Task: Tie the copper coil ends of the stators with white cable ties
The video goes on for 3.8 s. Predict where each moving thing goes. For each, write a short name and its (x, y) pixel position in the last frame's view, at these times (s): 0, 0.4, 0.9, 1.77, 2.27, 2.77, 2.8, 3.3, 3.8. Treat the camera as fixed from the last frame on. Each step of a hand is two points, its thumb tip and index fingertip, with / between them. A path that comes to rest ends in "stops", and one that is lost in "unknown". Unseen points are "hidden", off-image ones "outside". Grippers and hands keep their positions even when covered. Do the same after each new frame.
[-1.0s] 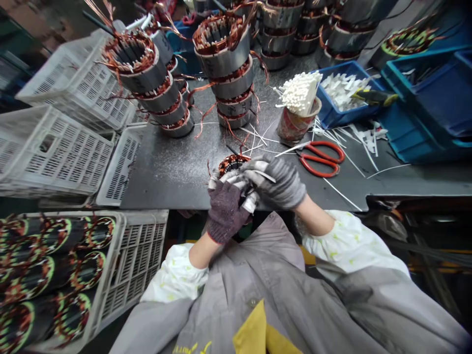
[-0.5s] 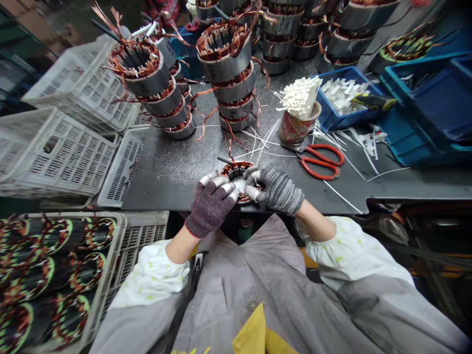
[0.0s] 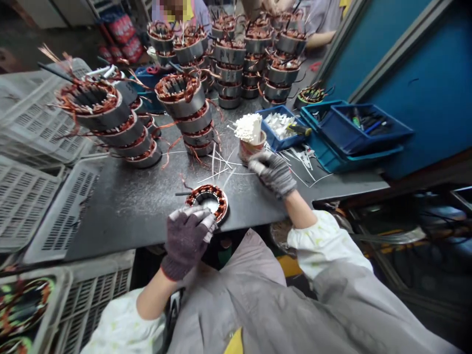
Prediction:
white cable tie: hidden (263, 137) (234, 228) (228, 230) (221, 221) (224, 216) (224, 216) (229, 225) (229, 224)
left hand: (210, 225)/(215, 217) (214, 224)/(219, 215) (212, 228)/(219, 214) (214, 225)/(218, 216) (216, 218)/(211, 204) (220, 226)/(221, 215) stops
right hand: (246, 163)/(244, 162) (280, 118)/(274, 123) (256, 255)/(250, 263) (247, 255)/(235, 258) (229, 229)/(224, 224) (224, 220)/(223, 219) (224, 219)/(222, 219) (235, 207)/(237, 215) (235, 209)/(237, 211)

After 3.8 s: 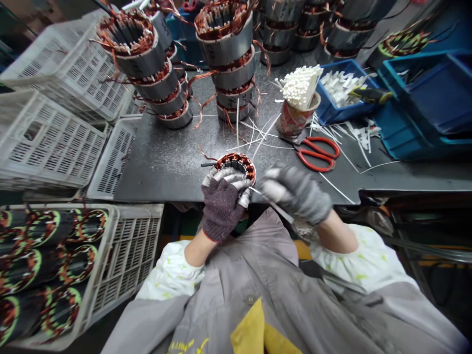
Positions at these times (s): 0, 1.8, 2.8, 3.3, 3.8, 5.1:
copper-wound stator: (235, 172) (243, 168) (241, 169) (240, 168) (239, 169) (167, 141)
copper-wound stator: (225, 33) (225, 33) (225, 33) (225, 33) (225, 33) (205, 24)
red-handled scissors: (310, 151) (299, 182) (287, 177) (281, 174) (281, 189) (318, 143)
white cable tie: (258, 193) (279, 154) (279, 154) (279, 154) (279, 154) hidden
left hand: (247, 193)/(250, 183) (237, 184)/(238, 180) (238, 187)/(240, 183) (237, 186)/(240, 182) (221, 183)/(226, 168) (232, 53)/(216, 57)
right hand: (270, 178)/(270, 181) (285, 187)/(291, 171) unknown

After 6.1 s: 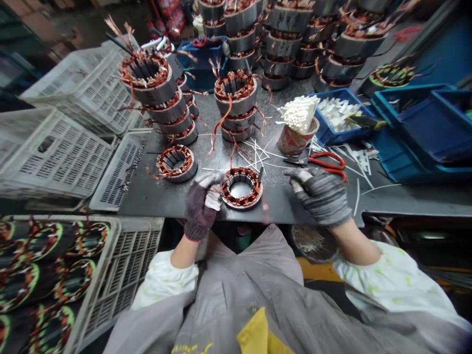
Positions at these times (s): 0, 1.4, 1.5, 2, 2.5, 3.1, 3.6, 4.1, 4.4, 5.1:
white cable tie: hidden hidden (318, 115) (252, 196) (262, 197) (260, 211) (255, 200) stops

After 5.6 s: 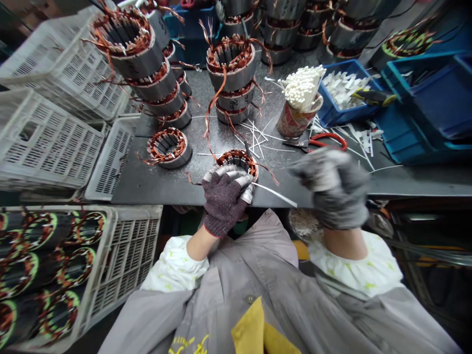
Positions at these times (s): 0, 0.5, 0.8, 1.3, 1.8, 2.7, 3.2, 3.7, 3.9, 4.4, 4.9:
copper-wound stator: (237, 169) (238, 171) (249, 181) (245, 178) (241, 179) (242, 175) (231, 166) (235, 174) (232, 170) stops
white cable tie: (274, 194) (269, 187) (265, 182) hidden hidden (266, 134) stops
white cable tie: hidden hidden hidden hidden hidden hidden (309, 100) (272, 166) (255, 196) (245, 175) (247, 179)
left hand: (250, 188)/(252, 179) (244, 192)/(244, 186) (251, 205)/(254, 192) (246, 197)/(249, 194) (233, 201)/(250, 190) (237, 202)/(249, 189) (239, 183)/(245, 174) (238, 191)/(241, 184) (237, 187)/(236, 182) (238, 181)/(237, 169) (239, 178)/(229, 160)

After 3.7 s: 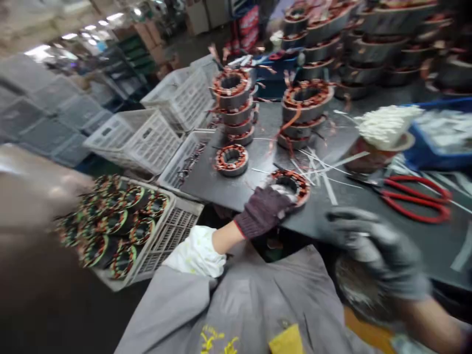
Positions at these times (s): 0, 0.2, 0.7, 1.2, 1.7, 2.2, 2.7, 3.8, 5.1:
white cable tie: (340, 191) (314, 215) (309, 194) (311, 197) (310, 202) (315, 198) (314, 195) (345, 160) (337, 165)
left hand: (288, 208)/(292, 202) (287, 203)/(287, 199) (292, 197)/(293, 187) (293, 195)/(286, 177) (293, 194)/(279, 171) (303, 196)/(304, 189) (303, 202)/(307, 192) (294, 204)/(295, 195) (287, 207)/(300, 198)

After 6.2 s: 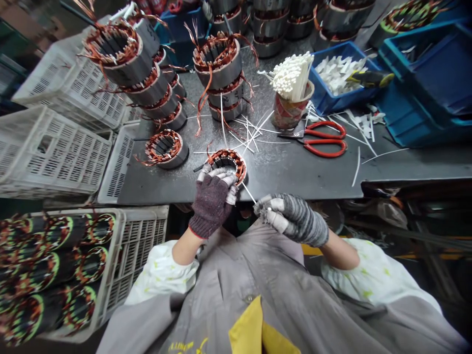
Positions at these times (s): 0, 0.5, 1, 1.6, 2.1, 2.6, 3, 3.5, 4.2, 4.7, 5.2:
copper-wound stator: (226, 169) (226, 169) (225, 168) (225, 167) (225, 169) (239, 174) (244, 175) (237, 170) stops
red-handled scissors: (316, 138) (316, 138) (316, 138) (316, 138) (316, 138) (316, 138) (316, 138) (332, 150) (278, 176) (278, 173) (277, 183)
white cable tie: (249, 194) (240, 185) (244, 187) (247, 184) (247, 180) (303, 160) (294, 161) (294, 161) hidden hidden hidden
left hand: (233, 190)/(237, 180) (233, 185)/(232, 173) (236, 178)/(234, 173) (239, 189)/(241, 178) (236, 189)/(237, 179) (242, 200)/(246, 196) (245, 191)/(245, 190) (230, 187)/(232, 181) (232, 182)/(232, 180) (237, 186)/(236, 182) (220, 179)/(228, 174)
right hand: (267, 214)/(261, 221) (252, 194)/(244, 197) (252, 185)/(252, 184) (241, 185)/(241, 185) (243, 180)/(244, 187) (242, 180)/(241, 186) (328, 124)/(329, 121) (322, 158)/(322, 142) (268, 191)/(274, 169) (270, 175)/(282, 165) (274, 195)/(280, 181)

